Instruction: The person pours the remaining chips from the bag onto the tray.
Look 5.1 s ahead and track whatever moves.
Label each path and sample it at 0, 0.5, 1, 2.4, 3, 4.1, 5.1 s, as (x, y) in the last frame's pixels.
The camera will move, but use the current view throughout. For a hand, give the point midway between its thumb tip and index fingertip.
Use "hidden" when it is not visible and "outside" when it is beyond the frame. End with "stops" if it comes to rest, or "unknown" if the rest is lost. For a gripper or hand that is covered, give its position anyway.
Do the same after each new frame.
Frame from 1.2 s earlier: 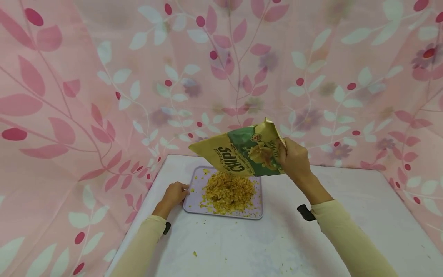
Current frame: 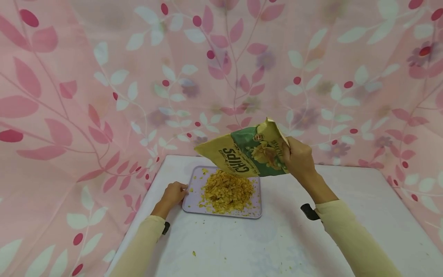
yellow and green chip bag: (248, 151) (251, 150) (254, 143) (256, 152) (260, 150) (261, 156) (303, 142)
right hand: (284, 144) (286, 143) (291, 141) (288, 146) (295, 148) (293, 152) (330, 162)

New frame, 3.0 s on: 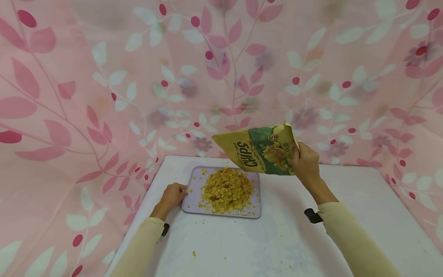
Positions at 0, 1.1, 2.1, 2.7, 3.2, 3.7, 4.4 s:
yellow and green chip bag: (260, 150) (260, 156) (302, 142) hidden hidden (322, 187) hidden
right hand: (294, 147) (292, 152) (328, 162) unknown

